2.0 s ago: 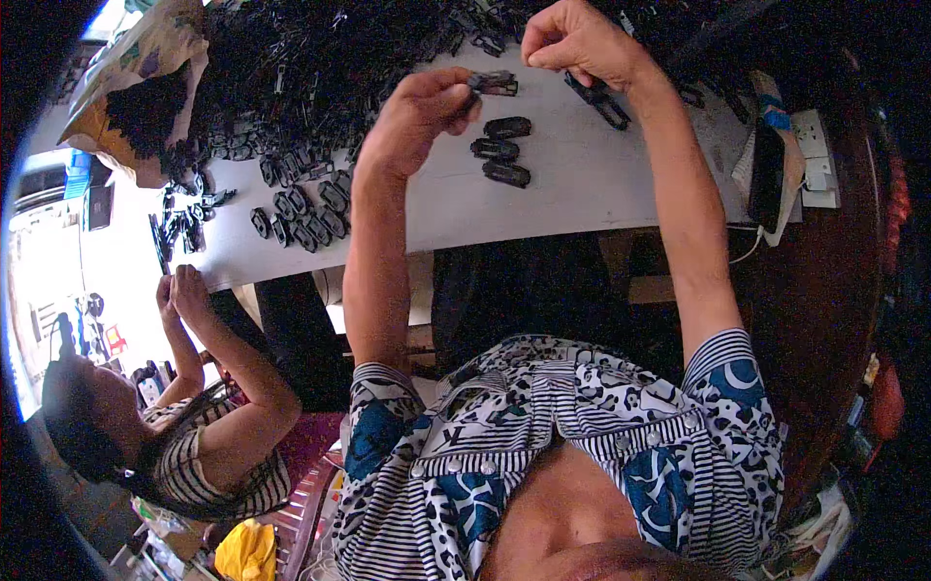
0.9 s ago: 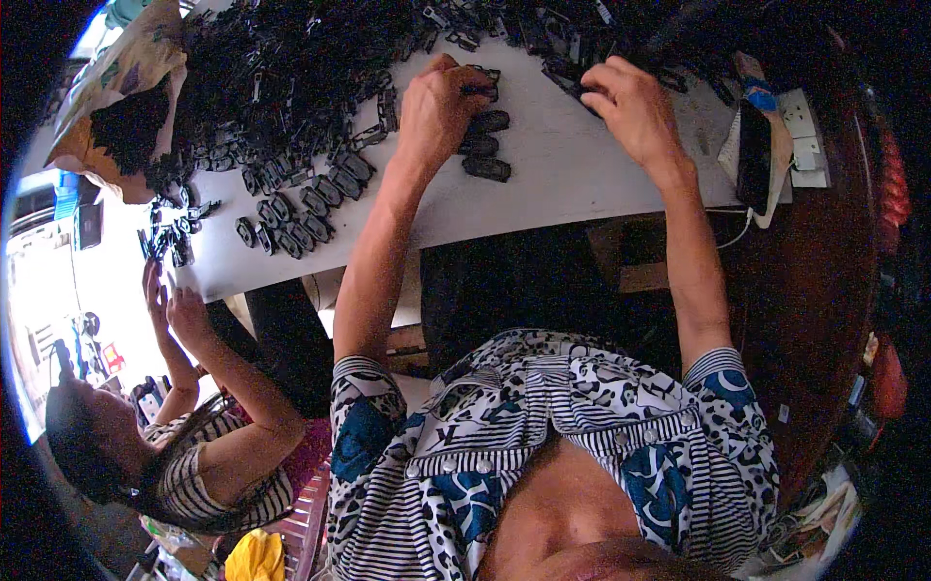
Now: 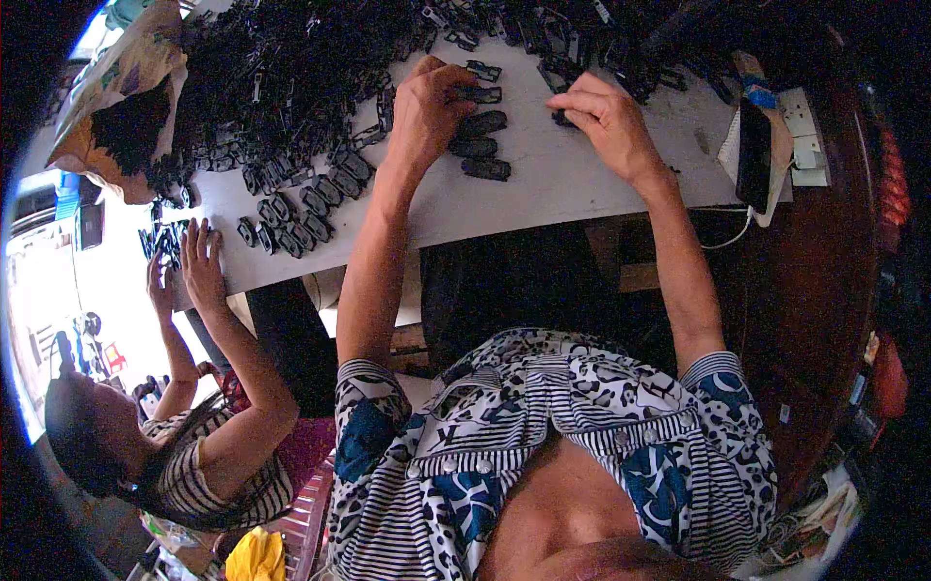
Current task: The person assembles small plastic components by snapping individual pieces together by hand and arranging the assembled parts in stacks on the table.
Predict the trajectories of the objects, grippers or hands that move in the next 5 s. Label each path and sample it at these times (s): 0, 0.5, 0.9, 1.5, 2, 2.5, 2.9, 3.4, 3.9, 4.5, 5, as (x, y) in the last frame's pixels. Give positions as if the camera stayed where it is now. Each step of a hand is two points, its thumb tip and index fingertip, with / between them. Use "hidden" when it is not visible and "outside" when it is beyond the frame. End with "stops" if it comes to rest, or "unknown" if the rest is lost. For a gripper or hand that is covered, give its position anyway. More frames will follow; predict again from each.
black plastic clip insert: (480, 94) (481, 94) (470, 91) (473, 94) (491, 115) stops
black plastic clip insert: (484, 70) (484, 70) (484, 70) (484, 70) (484, 70) (478, 80) (476, 80) (472, 81) (478, 84) (495, 100) (495, 100)
black plastic clip frame: (564, 115) (565, 110) (494, 87) (483, 95) (491, 115) stops
black plastic clip frame: hidden hidden hidden hidden (562, 69) (568, 80) (546, 88) (492, 76) (487, 84) (495, 100) (495, 100)
left hand: (469, 105)/(472, 77) (470, 106)/(470, 78) (476, 110)/(471, 79) (473, 110)/(474, 79) (466, 86)/(467, 55) (472, 92)/(473, 69) (472, 92)/(470, 69) (477, 93)/(473, 68) (471, 97)/(471, 69) (457, 50)/(471, 39) (466, 63)/(460, 47)
right hand: (568, 113)/(554, 96) (569, 123)/(565, 94) (507, 96)/(494, 71) (504, 101)/(495, 86) (579, 70)/(578, 60) (552, 88)/(572, 81) (562, 98)/(550, 78) (502, 86)/(499, 67) (504, 92)/(499, 74) (557, 67)/(554, 50) (542, 67)/(529, 45)

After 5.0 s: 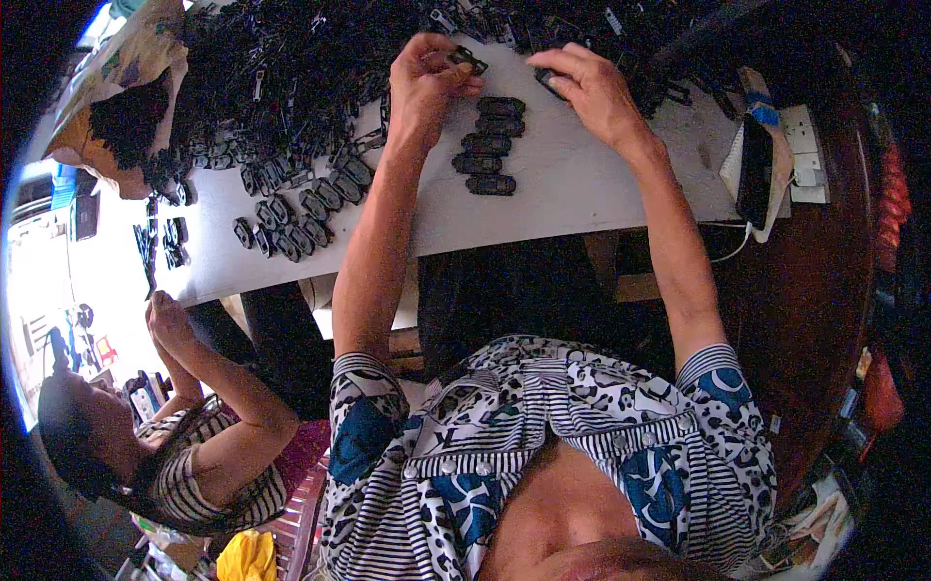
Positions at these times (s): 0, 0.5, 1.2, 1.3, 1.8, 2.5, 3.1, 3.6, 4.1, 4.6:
black assembled plastic clip: (492, 184) (492, 184) (492, 184) (492, 184) (492, 184) (484, 195) (414, 223) (347, 240) (355, 240) (323, 244)
black assembled plastic clip: (477, 164) (477, 164) (477, 164) (477, 164) (477, 164) (468, 174) (403, 201) (328, 231) hidden hidden
black assembled plastic clip: (486, 144) (486, 144) (486, 144) (486, 144) (486, 144) (477, 154) (421, 190) (348, 212) hidden hidden
black plastic clip insert: (500, 126) (500, 126) (500, 126) (500, 126) (500, 126) (493, 134) (445, 177) (370, 199) hidden hidden
black plastic clip insert: (500, 106) (500, 106) (500, 106) (500, 106) (500, 106) (495, 112) (461, 150) (392, 169) hidden hidden
black plastic clip frame: (500, 126) (500, 126) (500, 126) (500, 126) (500, 126) (493, 134) (445, 177) (370, 199) hidden hidden
black plastic clip frame: (500, 106) (500, 106) (500, 106) (500, 106) (500, 106) (495, 112) (461, 150) (392, 169) hidden hidden
black plastic clip insert: (467, 60) (471, 74) (492, 85) (494, 85) (488, 80) (498, 90) (477, 127) (408, 151) hidden hidden
black plastic clip frame: (551, 81) (555, 82) (540, 73) (518, 68) (499, 80) (498, 90) (477, 127) (408, 151) hidden hidden
left hand: (471, 68)/(466, 51) (472, 72)/(468, 52) (485, 94)/(484, 68) (481, 96)/(482, 69) unknown
right hand: (548, 76)/(536, 53) (558, 96)/(544, 61) (539, 86)/(535, 63) (520, 81)/(514, 57) (515, 83)/(503, 65) (505, 95)/(497, 80) (477, 139)/(484, 123) (411, 165)/(419, 147) (385, 219)/(335, 192) (349, 237)/(302, 210)

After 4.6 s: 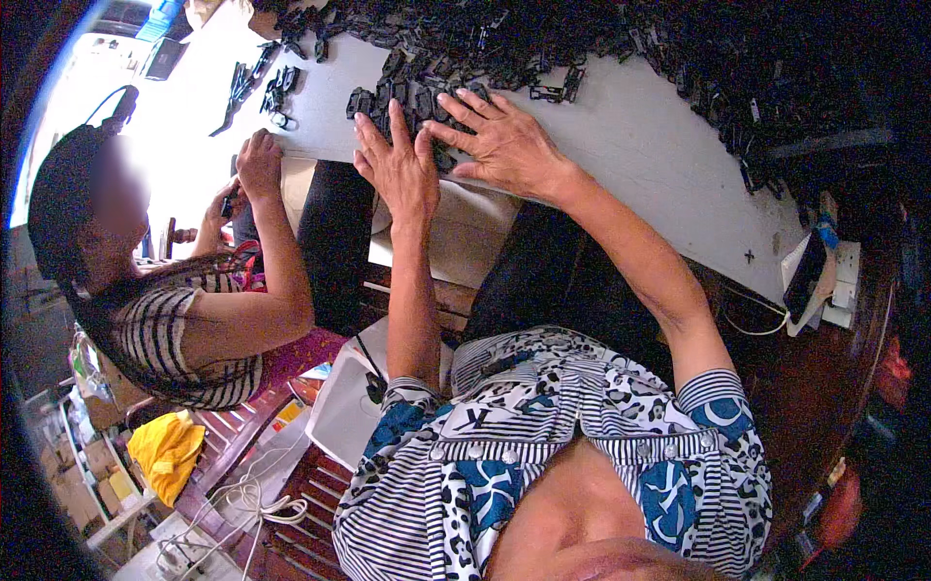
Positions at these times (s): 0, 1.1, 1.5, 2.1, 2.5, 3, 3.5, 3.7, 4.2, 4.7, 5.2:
black assembled plastic clip: (442, 160) (387, 126) (387, 126) (387, 126) (387, 126) hidden hidden hidden hidden hidden hidden
black plastic clip insert: hidden hidden hidden hidden hidden hidden hidden hidden (578, 120) (546, 79) (556, 79)
black plastic clip frame: hidden hidden hidden hidden hidden (710, 162) (705, 178) (707, 183) (709, 185) (703, 166) (708, 164)
left hand: (423, 129)/(392, 102) (495, 109)/(494, 70) (558, 130)/(572, 94) (578, 138)/(606, 126) (565, 155)/(592, 149) (558, 151)/(585, 138) (550, 159)/(562, 130) (550, 162)/(562, 131) (558, 132)/(565, 108) (547, 85)/(547, 78) (552, 92)/(540, 93)
right hand: (455, 172)/(428, 125) (535, 72)/(534, 33) (593, 95)/(583, 63) (672, 129)/(662, 108) (683, 148)/(678, 139) (700, 169)/(710, 164) (708, 192)/(716, 182) (710, 191)/(719, 178) (709, 193)/(708, 162) (701, 181)/(704, 157) (630, 156)/(633, 128)

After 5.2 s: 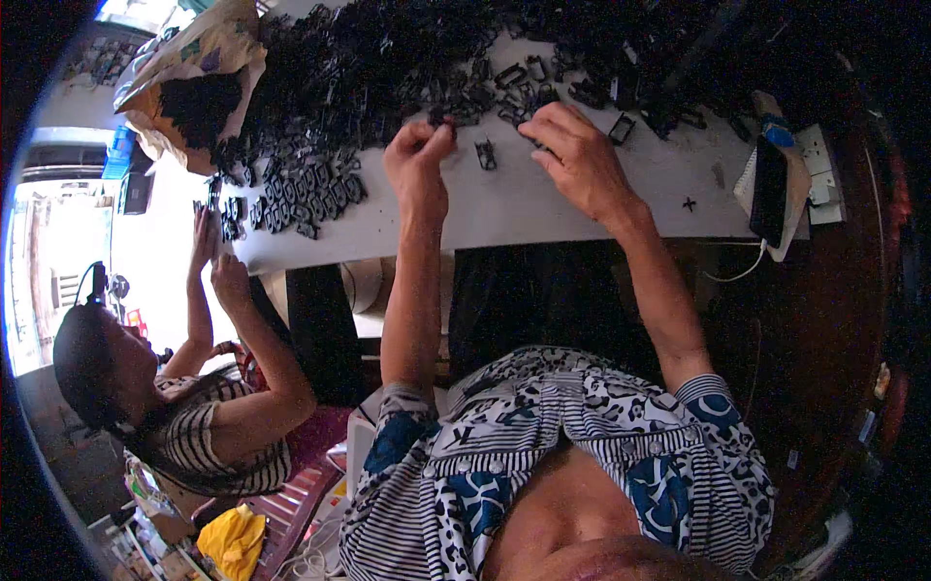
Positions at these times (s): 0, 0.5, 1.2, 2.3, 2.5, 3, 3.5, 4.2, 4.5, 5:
black plastic clip insert: (441, 122) (514, 186) (547, 187) (523, 200) (526, 199) (546, 196) stops
black plastic clip frame: (621, 129) (611, 147) (593, 177) (541, 196) (536, 198) (546, 196) stops
black plastic clip insert: (486, 154) (486, 154) (486, 154) (486, 154) (486, 154) (486, 154) (540, 142) (543, 156) stops
black plastic clip frame: hidden hidden hidden (593, 153) (593, 153) (594, 157) (629, 153) (600, 186) (580, 160) (552, 161)
left hand: (449, 132)/(438, 139) (530, 199)/(524, 174) (562, 194)/(563, 168) (524, 211)/(520, 184) (525, 215)/(523, 188) (523, 183)/(518, 160) (535, 156)/(530, 134) (532, 170)/(538, 147) (532, 177)/(534, 151) (545, 178)/(544, 150)
right hand: (543, 158)/(534, 132) (641, 162)/(626, 146) (588, 168)/(569, 165) (554, 208)/(548, 183) (555, 213)/(546, 187) (600, 163)/(598, 140) (636, 147)/(627, 124) (604, 199)/(598, 174) (579, 175)/(577, 150) (566, 171)/(564, 155)

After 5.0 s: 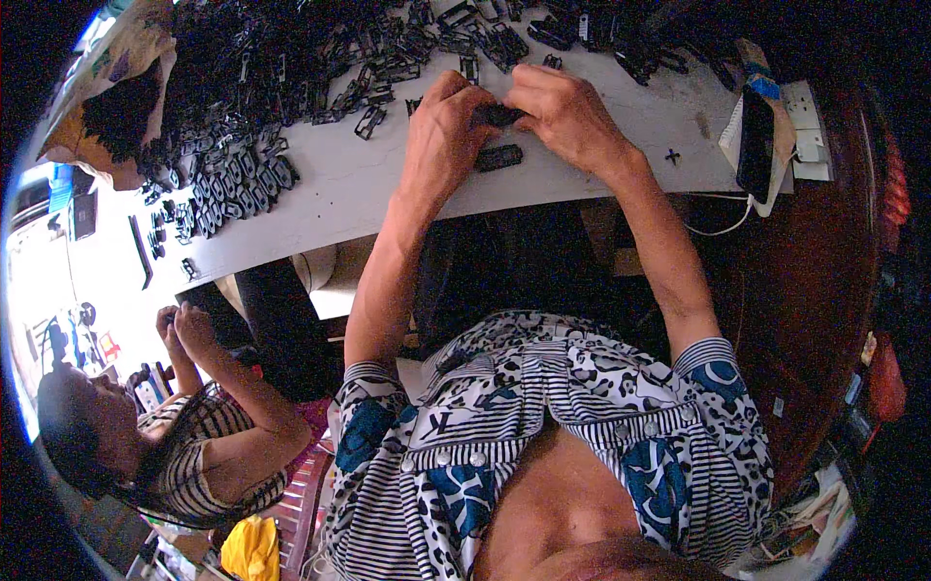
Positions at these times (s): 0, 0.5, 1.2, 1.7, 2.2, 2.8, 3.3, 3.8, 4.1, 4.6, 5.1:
black plastic clip insert: (492, 115) (517, 132) stops
black plastic clip frame: (503, 115) (517, 132) stops
black plastic clip insert: hidden hidden (512, 60) (522, 65) (535, 87) (528, 88) (528, 87) (523, 88) (524, 92) (502, 116) (505, 123)
black plastic clip frame: hidden hidden (589, 73) (590, 87) (595, 81) (597, 71) (595, 68) (544, 88) (533, 93) (502, 116) (505, 123)
left hand: (495, 129)/(492, 98) (477, 102)/(492, 81) (485, 84)/(505, 76) (506, 81)/(529, 72) (527, 84)/(529, 60) (502, 96)/(513, 71) (500, 96)/(509, 70) (509, 101)/(515, 74) (506, 102)/(514, 77) (423, 139)/(428, 123) (443, 90)/(436, 74)
right hand: (519, 120)/(515, 102) (562, 81)/(554, 62) (578, 82)/(591, 67) (608, 89)/(583, 73) (594, 96)/(588, 67) (597, 84)/(600, 69) (592, 82)/(597, 72) (550, 103)/(543, 78) (546, 107)/(535, 85) (524, 117)/(509, 99) (554, 71)/(545, 55)

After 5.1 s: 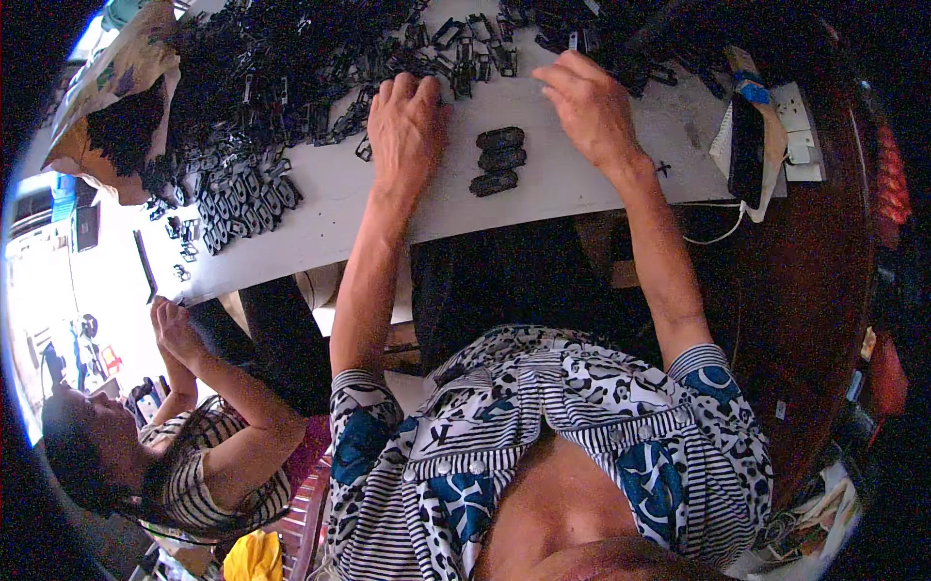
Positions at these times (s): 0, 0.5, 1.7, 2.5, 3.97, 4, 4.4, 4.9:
black plastic clip insert: hidden hidden (472, 45) (487, 65) (503, 100) (502, 99) (513, 99) (514, 98)
black plastic clip frame: hidden hidden hidden hidden (531, 98) (530, 97) (573, 99) (563, 105)
left hand: (441, 108)/(433, 93) (517, 105)/(519, 83) (453, 33)/(448, 37) (480, 52)/(482, 34) (497, 115)/(503, 83) (498, 114)/(503, 83) (496, 111)/(497, 80) (491, 109)/(498, 83)
right hand: (546, 87)/(538, 72) (517, 103)/(519, 86) (557, 80)/(559, 59) (526, 82)/(519, 47) (529, 108)/(527, 84) (530, 108)/(527, 84) (586, 94)/(581, 78) (573, 115)/(562, 88)

